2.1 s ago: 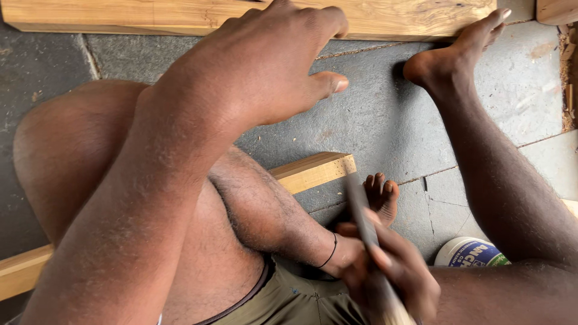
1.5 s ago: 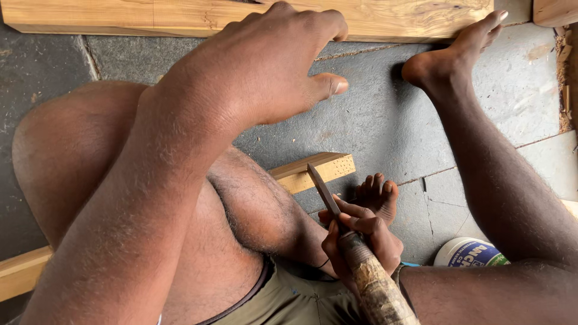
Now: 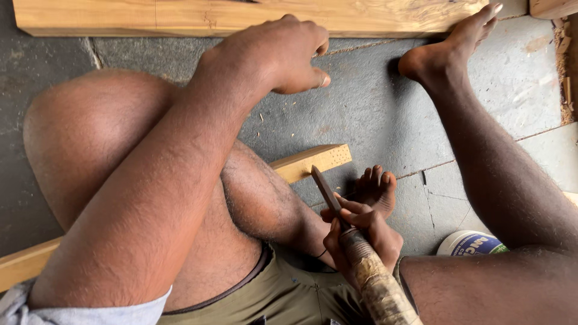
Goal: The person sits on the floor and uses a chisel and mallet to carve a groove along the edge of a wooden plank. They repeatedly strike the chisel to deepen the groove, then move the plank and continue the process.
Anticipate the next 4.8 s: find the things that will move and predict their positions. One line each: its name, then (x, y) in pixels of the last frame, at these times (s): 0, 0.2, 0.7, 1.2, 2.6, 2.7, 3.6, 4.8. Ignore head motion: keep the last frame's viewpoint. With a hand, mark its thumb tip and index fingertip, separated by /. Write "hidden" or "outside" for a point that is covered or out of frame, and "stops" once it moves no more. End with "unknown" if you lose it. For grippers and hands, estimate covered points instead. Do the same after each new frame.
chisel with wooden handle: (355, 242) (387, 271) (355, 234) (358, 234) (353, 229) (365, 229) (387, 253) (391, 250)
right hand: outside/(476, 19) outside/(479, 16) outside/(476, 10) outside/(480, 18) outside/(475, 14) outside/(475, 15) outside/(472, 15) outside/(479, 6)

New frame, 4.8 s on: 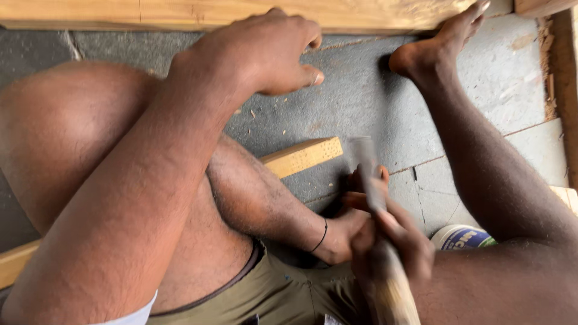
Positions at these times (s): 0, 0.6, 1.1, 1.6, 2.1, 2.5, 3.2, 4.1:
chisel with wooden handle: (383, 251) (364, 234) (389, 257) (358, 222) (367, 227) (370, 229) (360, 232) (396, 244)
right hand: outside/(469, 10) outside/(471, 19) (440, 1)/(472, 21) (447, 1)/(461, 12) outside/(456, 11) outside/(469, 17) (452, 1)/(467, 21) (379, 210)/(389, 200)

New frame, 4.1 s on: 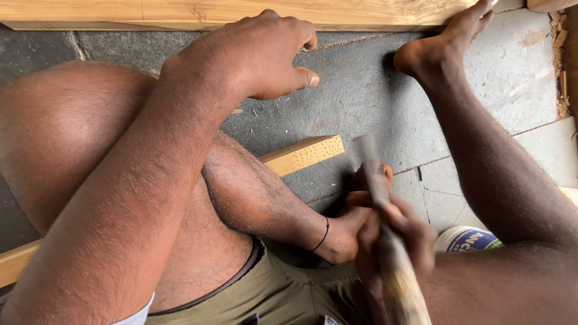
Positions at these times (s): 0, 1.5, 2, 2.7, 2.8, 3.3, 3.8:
chisel with wooden handle: (389, 247) (364, 212) (365, 221) (371, 224) (395, 248) (371, 220) (468, 261)
left hand: (310, 82)/(301, 41) (310, 80)/(301, 36) (315, 83)/(305, 37) (311, 85)/(301, 41) (311, 86)/(301, 41) (316, 71)/(305, 28) (457, 17)/outside
right hand: (372, 212)/(384, 202) (360, 188)/(365, 175) (357, 186)/(367, 184) (352, 198)/(368, 188) (355, 201)/(367, 192) (362, 191)/(374, 192) (459, 219)/(467, 222)

